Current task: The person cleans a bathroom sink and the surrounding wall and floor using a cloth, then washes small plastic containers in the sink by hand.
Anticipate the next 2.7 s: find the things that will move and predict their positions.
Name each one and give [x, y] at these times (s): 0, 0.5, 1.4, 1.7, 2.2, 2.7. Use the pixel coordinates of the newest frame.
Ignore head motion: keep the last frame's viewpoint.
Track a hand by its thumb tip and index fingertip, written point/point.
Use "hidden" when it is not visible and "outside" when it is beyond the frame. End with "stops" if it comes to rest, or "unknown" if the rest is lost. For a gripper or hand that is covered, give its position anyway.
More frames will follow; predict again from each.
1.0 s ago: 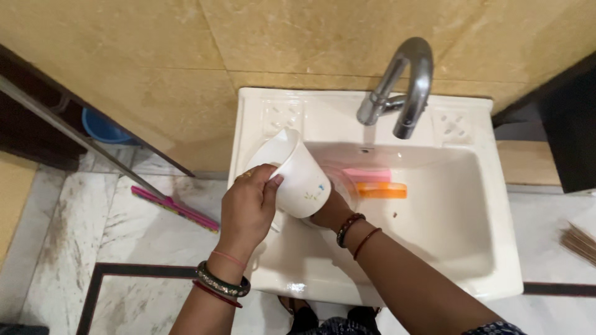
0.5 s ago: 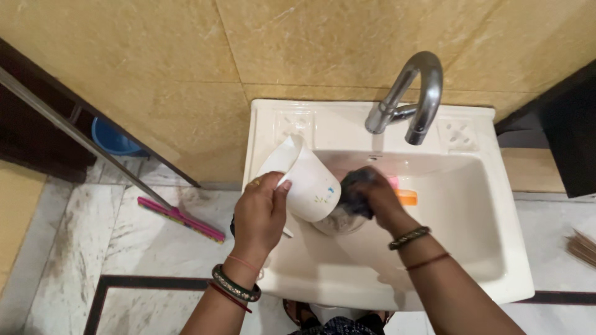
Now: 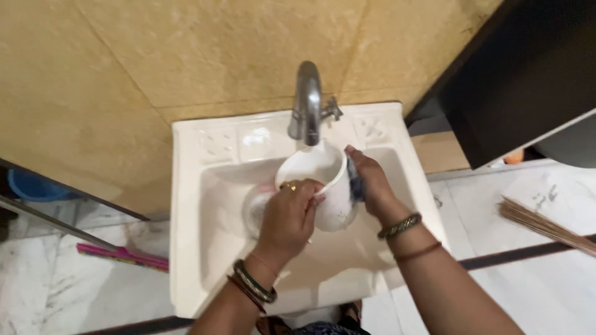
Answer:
white plastic mug with flower print: [321, 184] [350, 204] [360, 200] [370, 215] [367, 212] [353, 223]
dark blue-grey cloth: [355, 181] [371, 182] [401, 185] [400, 205] [409, 209] [379, 208]
left hand: [316, 197]/[316, 191] [319, 197]/[324, 198] [336, 201]/[344, 198] [339, 202]/[353, 197] [331, 206]/[338, 200] [348, 223]/[332, 215]
right hand: [347, 151]/[335, 159] [360, 166]/[349, 171] [400, 166]/[369, 152] [403, 184]/[376, 165] [402, 203]/[384, 169] [374, 193]/[368, 185]

